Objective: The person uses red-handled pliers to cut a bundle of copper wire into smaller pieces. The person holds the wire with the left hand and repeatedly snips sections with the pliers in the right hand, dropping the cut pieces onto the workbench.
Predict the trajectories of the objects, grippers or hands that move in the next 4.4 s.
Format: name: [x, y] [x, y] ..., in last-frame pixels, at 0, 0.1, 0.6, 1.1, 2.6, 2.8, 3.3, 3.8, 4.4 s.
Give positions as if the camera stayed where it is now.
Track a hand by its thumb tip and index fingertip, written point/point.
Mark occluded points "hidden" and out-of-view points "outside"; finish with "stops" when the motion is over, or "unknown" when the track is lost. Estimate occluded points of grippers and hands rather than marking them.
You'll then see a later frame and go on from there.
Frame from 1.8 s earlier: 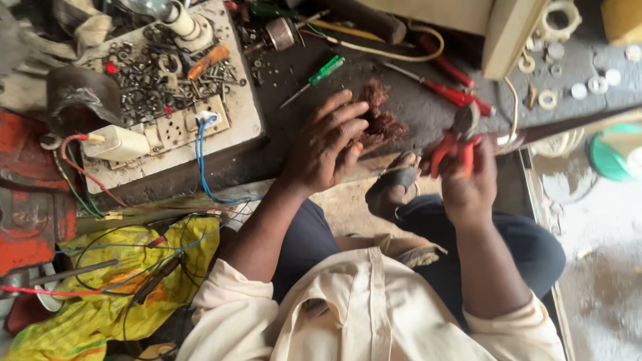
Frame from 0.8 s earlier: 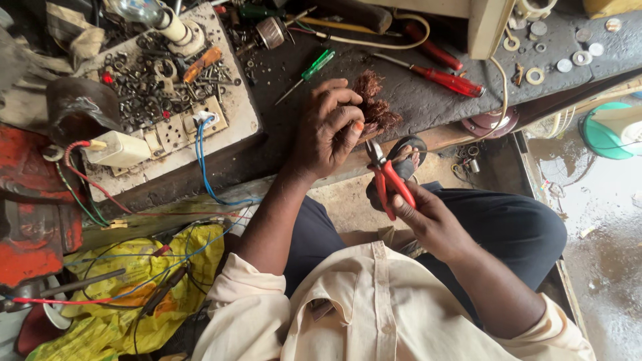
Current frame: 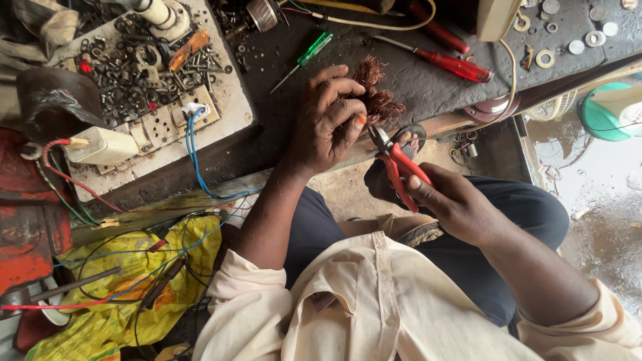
red-handled cutting pliers: [396, 162] [396, 161] [396, 158] [383, 156] [391, 156] [388, 158] [396, 160] [392, 164] [379, 173]
copper wire bundle: [371, 95] [371, 95] [371, 96] [370, 97] [375, 101] [373, 103] [378, 107] [379, 112] [376, 97]
left hand: [365, 116]/[361, 113] [365, 116]/[361, 115] [364, 115]/[362, 113] [367, 118]/[359, 113] [376, 122]/[361, 108] [377, 118]/[357, 113] [365, 88]/[361, 104] [371, 97]/[356, 113] [362, 83]/[354, 102]
right hand: [412, 184]/[405, 192] [410, 184]/[403, 191] [406, 176]/[394, 171] [372, 176]/[365, 163] [384, 175]/[380, 167] [380, 187]/[375, 171] [393, 176]/[386, 180] [377, 188]/[377, 184] [357, 177]/[358, 165]

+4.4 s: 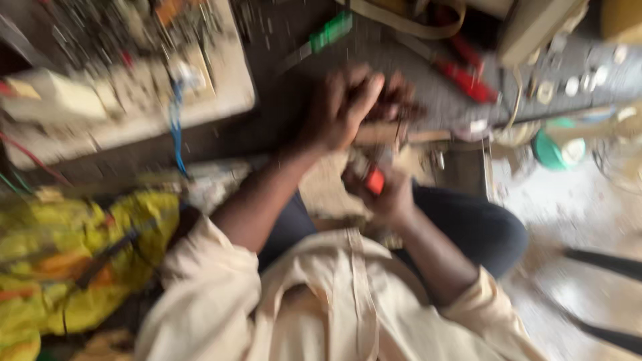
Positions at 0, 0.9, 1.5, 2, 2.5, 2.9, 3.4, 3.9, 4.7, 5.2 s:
red-handled cutting pliers: [372, 175] [398, 179] [407, 175] [415, 175] [412, 180] [393, 171] [383, 173] [390, 200] [394, 182] [400, 206]
copper wire bundle: [389, 98] [397, 108] [396, 107] [401, 108] [401, 112] [392, 114] [392, 114] [395, 119] [391, 120] [390, 122]
left hand: [378, 81]/[363, 99] [393, 107]/[375, 116] [397, 114]/[378, 119] [400, 121]/[379, 126] [400, 122]/[377, 127] [387, 102]/[368, 115] [380, 93]/[357, 113] [386, 112]/[367, 125] [385, 114]/[365, 127] [388, 118]/[367, 130]
right hand: [349, 177]/[351, 165] [397, 206]/[387, 193] [407, 200]/[399, 194] [427, 200]/[416, 198] [410, 197]/[397, 199] [375, 194]/[372, 187] [374, 175]/[371, 169] [380, 210]/[379, 193] [385, 197]/[413, 162] [387, 223]/[389, 211]

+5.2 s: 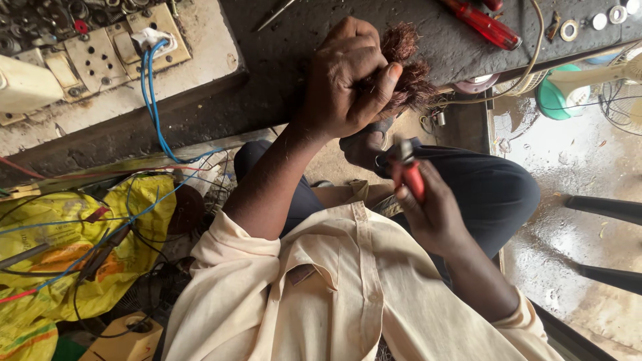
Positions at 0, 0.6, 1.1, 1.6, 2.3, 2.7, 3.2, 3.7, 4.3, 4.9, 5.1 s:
red-handled cutting pliers: [408, 170] [406, 150] [415, 156] [403, 155] [388, 146] [380, 136] [396, 137] [393, 128] [389, 126] [378, 128] [373, 120]
copper wire bundle: [401, 72] [406, 73] [408, 75] [406, 77] [407, 83] [406, 70] [407, 65] [410, 60] [412, 59] [414, 56] [402, 53]
left hand: [400, 67]/[374, 84] [403, 78]/[375, 91] [407, 89]/[377, 96] [403, 84]/[373, 96] [398, 66]/[368, 88] [394, 53]/[366, 68] [395, 50]/[374, 69] [400, 50]/[380, 66] [397, 44]/[376, 65] [401, 38]/[376, 58] [390, 31]/[366, 57]
right hand: [394, 189]/[396, 175] [405, 176]/[396, 165] [421, 176]/[411, 177] [391, 175]/[379, 169] [365, 153]/[365, 144] [364, 136]/[374, 121] [387, 159]/[386, 143] [390, 144]/[372, 130] [370, 146]/[368, 134] [359, 118]/[365, 104] [355, 125]/[358, 112]

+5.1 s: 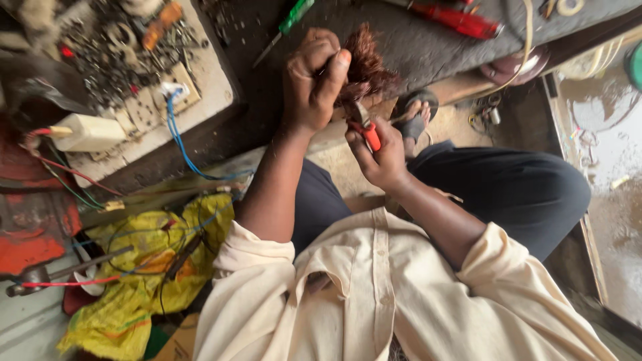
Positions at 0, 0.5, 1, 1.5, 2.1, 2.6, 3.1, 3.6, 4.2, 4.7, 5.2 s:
red-handled cutting pliers: [367, 128] [377, 133] [376, 133] [374, 129] [366, 123] [382, 128] [390, 137] [379, 149] [344, 169] [358, 158] [355, 145]
left hand: [344, 54]/[333, 77] [338, 49]/[329, 74] [345, 50]/[336, 65] [350, 46]/[334, 70] [350, 52]/[339, 72] [351, 55]/[335, 70] [343, 44]/[329, 70] [344, 43]/[337, 69] [339, 41]/[336, 69] [345, 44]/[342, 68] [346, 45]/[343, 70]
right hand: [351, 135]/[352, 124] [373, 167]/[383, 141] [366, 141]/[370, 129] [369, 149]/[360, 129] [364, 141]/[349, 145] [395, 138]/[365, 154] [390, 153]/[370, 139] [367, 144]/[362, 124] [349, 169]/[338, 147] [359, 153]/[349, 132] [363, 139]/[358, 119]

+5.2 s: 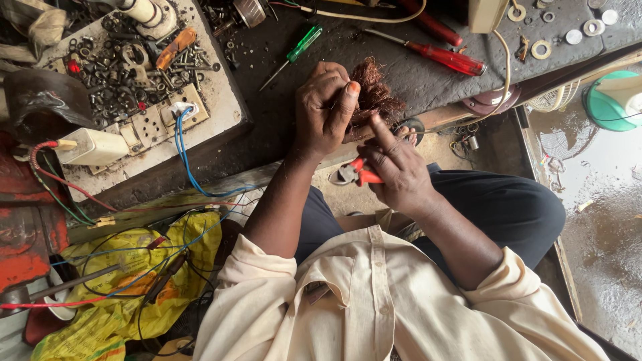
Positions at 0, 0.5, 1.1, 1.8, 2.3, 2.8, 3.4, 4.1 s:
red-handled cutting pliers: [359, 172] [376, 169] [402, 207] [395, 167] [399, 159] [400, 161] [399, 162] [364, 169]
copper wire bundle: [372, 94] [372, 94] [371, 97] [364, 101] [362, 98] [362, 99] [366, 101] [359, 89]
left hand: [355, 83]/[351, 104] [356, 83]/[348, 104] [359, 90]/[346, 108] [361, 111]/[347, 118] [364, 111]/[350, 121] [361, 107]/[349, 118] [364, 105]/[348, 121] [327, 74]/[335, 102]
right hand: [366, 166]/[362, 148] [381, 166]/[379, 146] [403, 224]/[395, 211] [402, 192]/[397, 188] [408, 179]/[404, 172] [400, 179]/[397, 171] [398, 188]/[393, 188] [357, 181]/[360, 170]

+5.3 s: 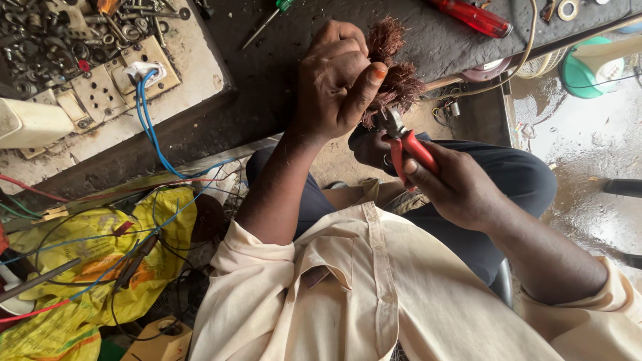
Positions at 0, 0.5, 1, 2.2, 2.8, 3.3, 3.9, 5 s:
red-handled cutting pliers: [404, 143] [401, 145] [391, 139] [396, 139] [398, 142] [406, 144] [390, 138] [381, 133]
copper wire bundle: [390, 72] [391, 73] [390, 71] [400, 60] [395, 67] [395, 74] [395, 74] [401, 60]
left hand: [383, 69]/[355, 92] [385, 71]/[356, 95] [378, 59]/[352, 87] [386, 43]/[367, 76] [386, 55]/[365, 76] [392, 64]/[366, 87] [390, 55]/[365, 83] [388, 33]/[364, 69]
right hand: [405, 168]/[391, 149] [397, 162]/[387, 159] [375, 165]/[372, 151] [388, 161]/[385, 154] [398, 167]/[386, 148] [408, 162]/[392, 157] [373, 164]/[371, 155] [371, 142]/[374, 124]

